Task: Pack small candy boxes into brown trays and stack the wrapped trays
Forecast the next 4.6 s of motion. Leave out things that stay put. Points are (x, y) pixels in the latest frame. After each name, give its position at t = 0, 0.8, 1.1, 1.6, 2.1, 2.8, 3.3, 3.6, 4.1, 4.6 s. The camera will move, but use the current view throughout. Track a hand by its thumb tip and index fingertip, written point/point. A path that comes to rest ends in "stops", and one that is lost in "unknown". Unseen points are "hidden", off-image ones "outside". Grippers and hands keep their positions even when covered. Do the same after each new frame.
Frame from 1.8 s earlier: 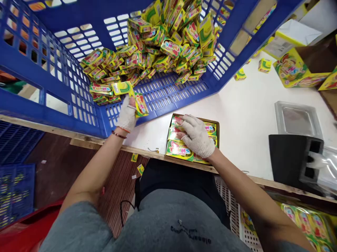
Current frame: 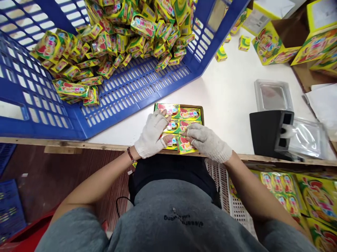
small yellow-green candy box: (174, 142) (172, 143) (164, 140) stops
small yellow-green candy box: (73, 89) (73, 89) (73, 89) (143, 96) (189, 126) stops
small yellow-green candy box: hidden hidden hidden (102, 90) (103, 92) (183, 102) (189, 108) (188, 108) (205, 89) (192, 109)
left hand: (174, 141)/(174, 119) (174, 156)/(177, 144) (119, 93)/(113, 89) (155, 106)/(142, 94) (139, 98)/(130, 88) (175, 107)/(178, 94) (180, 109)/(182, 104) (182, 108)/(182, 99) (195, 103)/(193, 89) (184, 105)/(185, 108)
right hand: (186, 137)/(181, 140) (184, 151)/(179, 138) (181, 154)/(178, 138) (194, 126)/(193, 106) (187, 121)/(184, 120) (200, 108)/(206, 87) (195, 109)/(189, 106) (188, 111)/(185, 105) (201, 97)/(203, 79) (195, 106)/(190, 103)

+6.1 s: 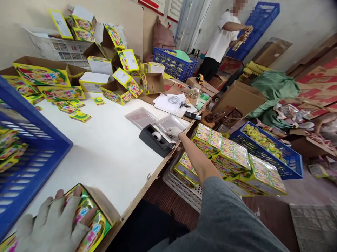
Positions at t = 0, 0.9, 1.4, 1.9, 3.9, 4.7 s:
clear plastic lid: (172, 126) (172, 126) (160, 97) (69, 242) (56, 248) (53, 246)
right hand: (160, 127)/(162, 125) (161, 131)/(163, 126) (160, 116)/(157, 120) (90, 217)/(109, 209) (171, 149)/(169, 153) (179, 150)/(183, 153)

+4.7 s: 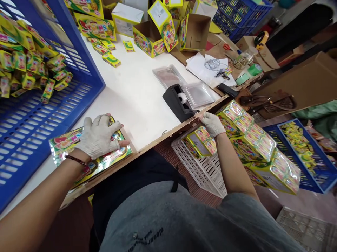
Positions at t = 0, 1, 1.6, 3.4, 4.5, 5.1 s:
brown cardboard tray of candy boxes: (92, 150) (92, 150) (92, 150) (122, 132) (121, 134) (116, 135)
clear plastic lid: (91, 148) (97, 151) (97, 152) (123, 130) (122, 132) (119, 133)
left hand: (126, 142)/(120, 127) (120, 136)/(122, 126) (113, 140)/(115, 127) (105, 142)/(99, 150) (113, 164)/(111, 169) (125, 159)/(126, 159)
right hand: (198, 116)/(200, 120) (123, 141)/(130, 138) (124, 162)/(116, 144) (104, 132)/(100, 119) (101, 141)/(97, 128) (134, 149)/(122, 140)

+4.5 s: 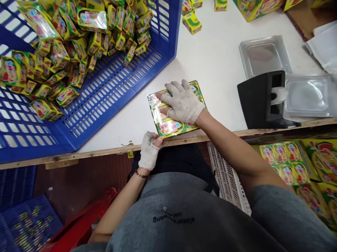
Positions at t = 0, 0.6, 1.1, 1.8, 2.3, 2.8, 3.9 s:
brown cardboard tray of candy boxes: (177, 110) (176, 110) (176, 107) (177, 91) (179, 86) stops
clear plastic lid: (177, 109) (175, 108) (175, 106) (177, 89) (179, 84) stops
left hand: (162, 137)/(157, 139) (173, 137)/(173, 136) (171, 142)/(168, 143) (171, 117)/(169, 121) (175, 110)/(172, 115) (174, 115)/(173, 119) (183, 111)/(181, 111)
right hand: (158, 110)/(157, 95) (183, 131)/(175, 116) (186, 132)/(176, 123) (315, 104)/(297, 104) (300, 121)/(298, 126) (248, 132)/(251, 139) (194, 112)/(193, 113)

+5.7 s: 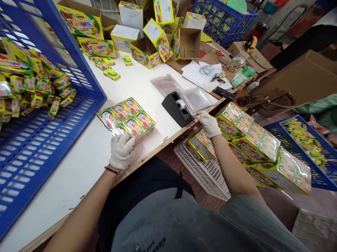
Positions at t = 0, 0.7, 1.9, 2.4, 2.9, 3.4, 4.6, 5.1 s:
brown cardboard tray of candy boxes: (126, 121) (127, 123) (129, 123) (133, 129) (127, 143) (130, 138) (137, 127) (135, 121)
clear plastic lid: (126, 120) (127, 121) (129, 122) (131, 127) (126, 142) (130, 137) (137, 126) (135, 120)
left hand: (133, 142)/(133, 146) (134, 145)/(135, 147) (137, 144)/(139, 142) unknown
right hand: (196, 116)/(197, 119) (190, 131)/(195, 135) (161, 126)/(163, 125) (150, 129)/(151, 130) unknown

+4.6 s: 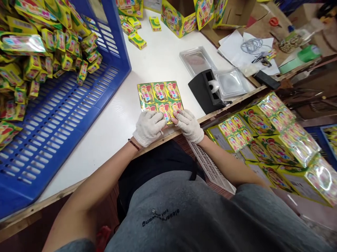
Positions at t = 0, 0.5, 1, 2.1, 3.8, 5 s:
brown cardboard tray of candy boxes: (161, 103) (160, 95) (160, 96) (160, 97) (189, 113) hidden
clear plastic lid: (161, 102) (160, 94) (161, 94) (161, 95) (190, 112) hidden
left hand: (166, 125)/(163, 125) (168, 117)/(171, 117) (166, 117)/(169, 118) (165, 119)/(171, 114) (190, 137)/(178, 129) (156, 127)/(156, 124)
right hand: (176, 124)/(168, 121) (232, 91)/(225, 99) (234, 105)/(233, 110) (177, 112)/(178, 120) (202, 130)/(192, 124) unknown

